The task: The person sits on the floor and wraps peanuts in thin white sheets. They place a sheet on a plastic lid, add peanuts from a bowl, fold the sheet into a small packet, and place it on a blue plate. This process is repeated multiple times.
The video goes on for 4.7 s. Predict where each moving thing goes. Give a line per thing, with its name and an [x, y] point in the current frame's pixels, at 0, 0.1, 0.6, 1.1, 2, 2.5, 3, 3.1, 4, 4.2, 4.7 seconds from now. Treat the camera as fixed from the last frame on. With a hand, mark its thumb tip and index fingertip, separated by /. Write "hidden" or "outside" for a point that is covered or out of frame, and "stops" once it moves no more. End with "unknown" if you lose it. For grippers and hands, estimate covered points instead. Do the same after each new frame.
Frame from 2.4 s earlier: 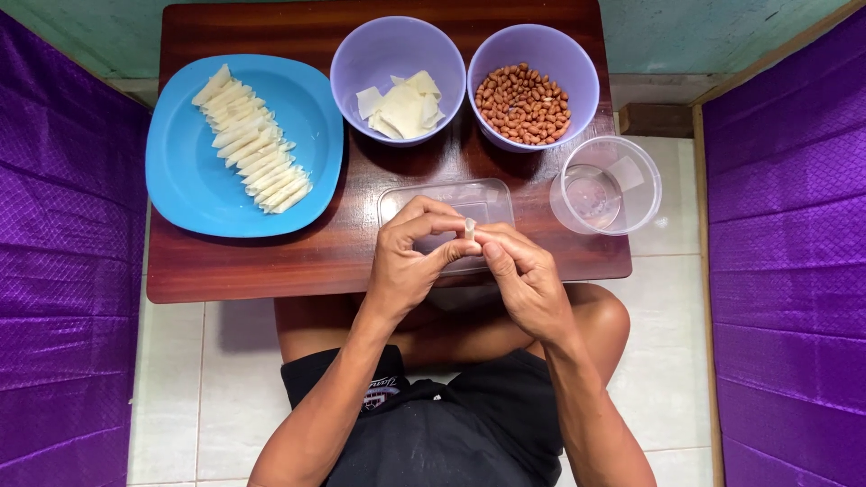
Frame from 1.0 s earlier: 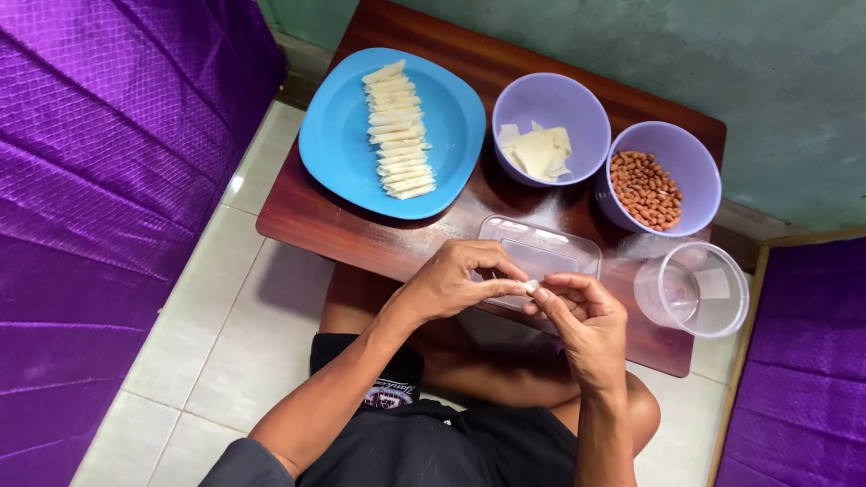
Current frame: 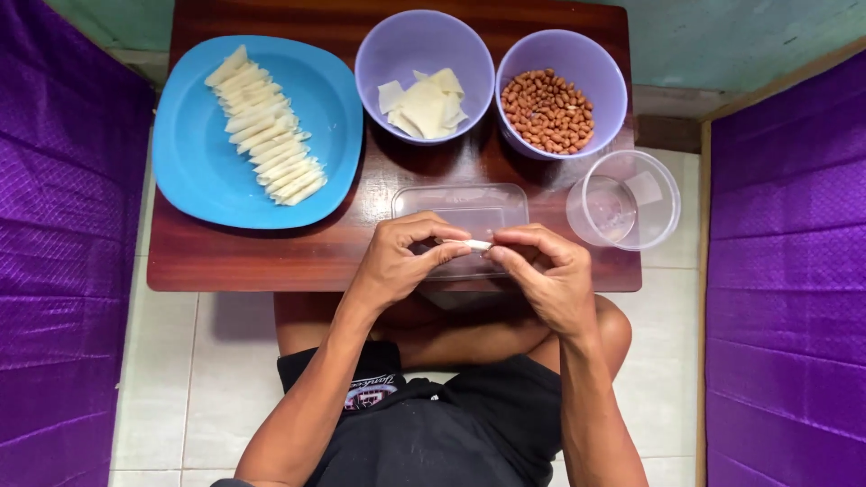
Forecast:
rolled white wrapper packet: [475, 245] [475, 244] [464, 234] [464, 233] [458, 232] [466, 250] [472, 252] [471, 253] [414, 245] [365, 244] [244, 199]
left hand: [467, 252]/[470, 239] [475, 252]/[477, 238] [477, 240]/[481, 227] [474, 237]/[477, 228] [461, 243]/[464, 231] [475, 257]/[481, 244] [482, 265]/[488, 247] [481, 265]/[488, 249] [423, 254]/[423, 243] [371, 253]/[369, 240] [249, 203]/[243, 195]
right hand: [489, 255]/[492, 238] [476, 258]/[478, 237] [483, 241]/[482, 232] [486, 237]/[482, 230] [494, 253]/[491, 246] [482, 258]/[481, 249] [485, 261]/[490, 244] [486, 261]/[492, 246] [428, 253]/[429, 245] [372, 249]/[368, 245] [248, 196]/[236, 195]

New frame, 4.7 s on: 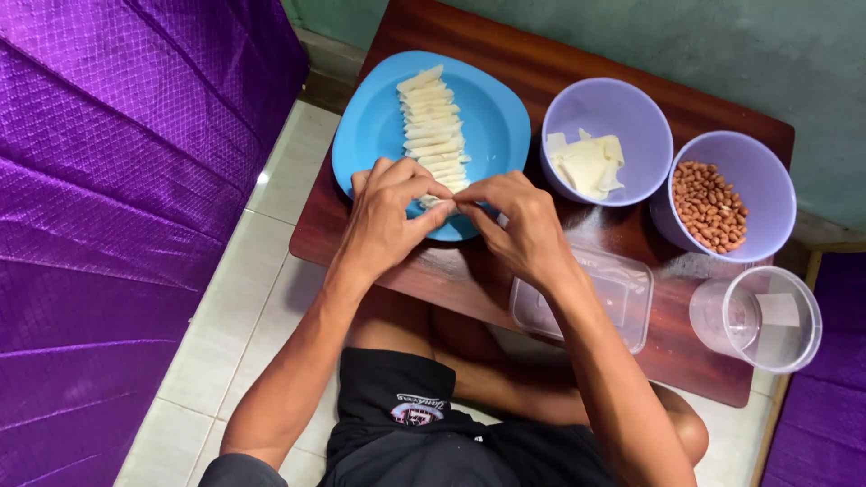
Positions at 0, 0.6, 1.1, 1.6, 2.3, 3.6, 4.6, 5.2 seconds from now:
rolled white wrapper packet: [441, 202] [446, 197] [454, 191] [459, 198] [466, 207] stops
thin white wrapper sheet: [556, 145] [556, 145] [556, 145] [556, 145] hidden [606, 298] [603, 304] [599, 293]
left hand: [451, 209]/[449, 200] [443, 194]/[437, 191] [453, 188]/[448, 183] [590, 195]/[592, 187] [578, 159]/[571, 166] [642, 303]/[638, 300] [623, 327]/[632, 306] [715, 194]/[732, 170]
right hand: [465, 206]/[457, 202] [464, 185]/[461, 189] [480, 191]/[472, 190] [607, 241]/[609, 230] [625, 244]/[626, 239] [654, 314]/[672, 292] [673, 336]/[667, 323] [822, 260]/[819, 244]

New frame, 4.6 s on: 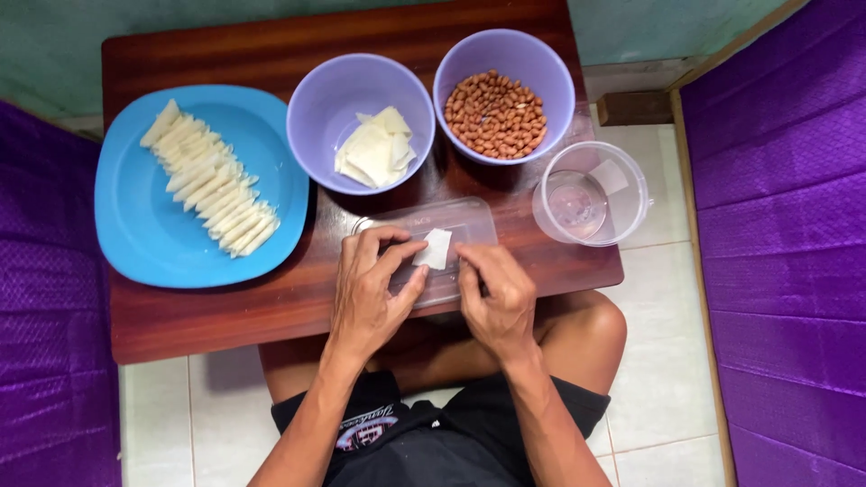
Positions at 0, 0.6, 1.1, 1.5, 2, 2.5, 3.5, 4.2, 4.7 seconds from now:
left hand: [428, 270]/[426, 247] [433, 105]/[429, 76] [430, 97]/[426, 60] stops
right hand: [465, 256]/[451, 248] [520, 125]/[505, 113] [464, 126]/[458, 107] [489, 73]/[484, 72] [498, 70]/[492, 85] [488, 97]/[486, 90] [472, 69]/[464, 81] [489, 78]/[481, 88] [487, 115]/[482, 118]

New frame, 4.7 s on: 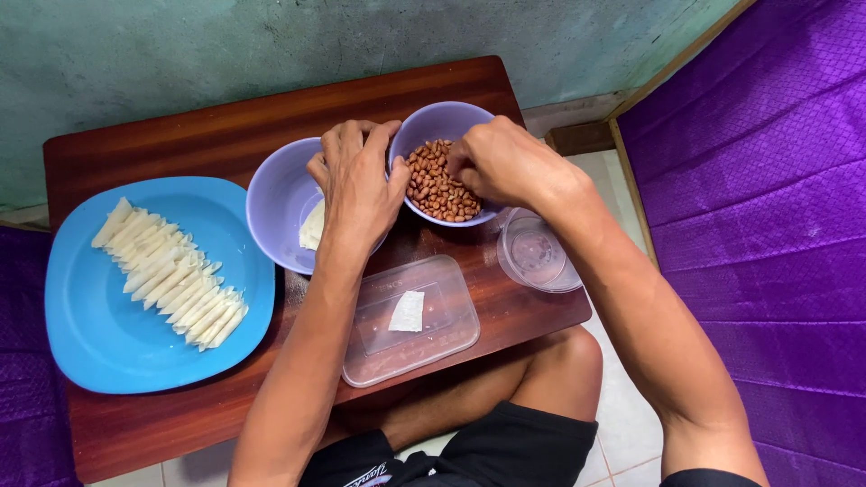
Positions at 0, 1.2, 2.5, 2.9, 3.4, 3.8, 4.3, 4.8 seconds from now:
left hand: [401, 165]/[397, 133] [406, 163]/[403, 128] [413, 343]/[414, 329] [423, 342]/[416, 338] [403, 340]/[405, 333] [367, 361]/[398, 350] [362, 362]/[392, 355] [361, 361]/[391, 352]
right hand: [465, 175]/[460, 178] [455, 190]/[453, 184] [488, 323]/[477, 319] [460, 325]/[450, 319] [444, 341]/[431, 337] stops

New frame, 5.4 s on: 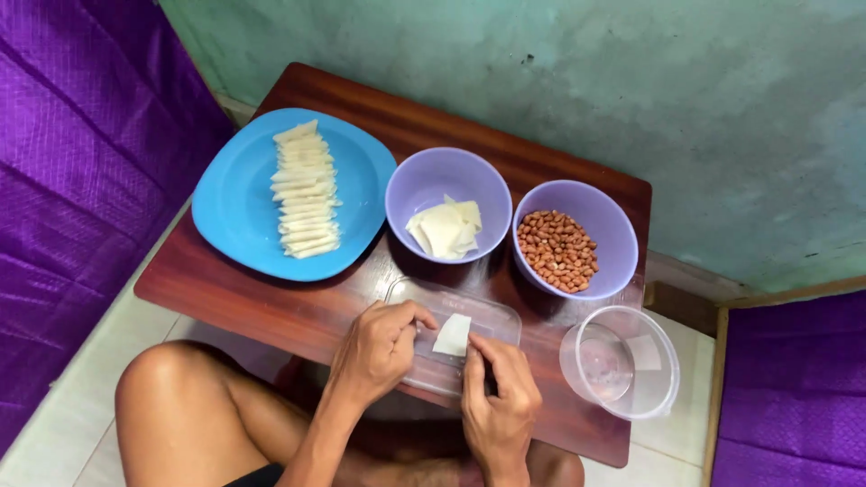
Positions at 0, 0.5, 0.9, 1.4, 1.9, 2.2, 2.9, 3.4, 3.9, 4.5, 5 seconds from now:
left hand: [407, 331]/[428, 331] [400, 339]/[425, 339] [404, 345]/[427, 349] [427, 359]/[431, 356] [430, 354]/[433, 350] [428, 355]/[430, 352] [425, 362]/[429, 358] [425, 362]/[425, 360] stops
right hand: [472, 356]/[470, 339] [472, 356]/[474, 336] [477, 351]/[474, 346] [466, 353]/[465, 349] [445, 351]/[443, 348] [452, 352]/[454, 344] [450, 363]/[450, 359] [442, 363]/[440, 358] [432, 373]/[433, 363] [434, 364]/[435, 365] [433, 375]/[429, 367]

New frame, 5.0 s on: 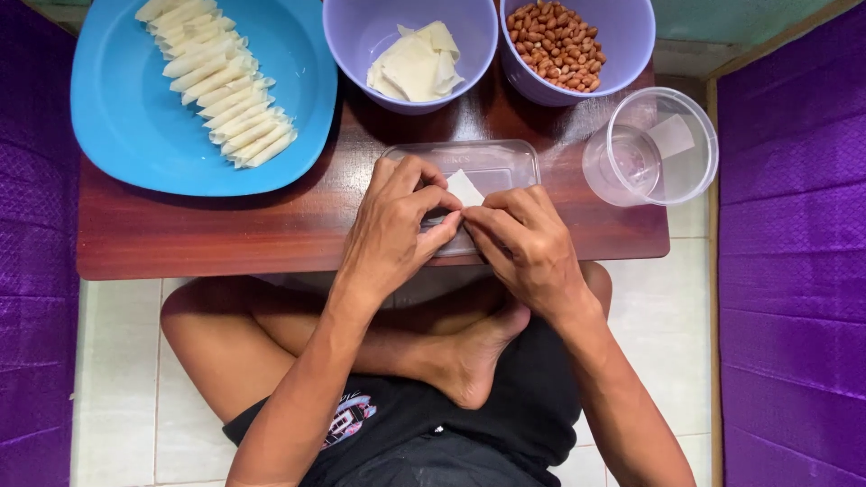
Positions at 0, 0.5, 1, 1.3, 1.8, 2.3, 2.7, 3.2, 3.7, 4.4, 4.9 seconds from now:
thin white wrapper sheet: [463, 191] [462, 194] [460, 190] [460, 191] [457, 190] [453, 192] [449, 182] [444, 189] [437, 186] [434, 187] [438, 180]
left hand: [462, 217]/[456, 213] [444, 199]/[456, 192] [459, 217]/[457, 209] [459, 216]/[454, 213] [458, 213]/[454, 208] [437, 188]/[445, 180] [449, 200]/[447, 193] [434, 186]/[439, 181] [420, 182]/[434, 169] [416, 182]/[431, 169] [414, 178]/[429, 160]
right hand: [472, 219]/[466, 213] [468, 208]/[468, 208] [473, 208]/[470, 208] [471, 211]/[469, 210] [470, 206]/[468, 205] [468, 203]/[466, 201] [465, 197]/[460, 196] [468, 190]/[464, 195] [458, 186]/[454, 188] [460, 190]/[466, 192] [448, 189]/[437, 179]

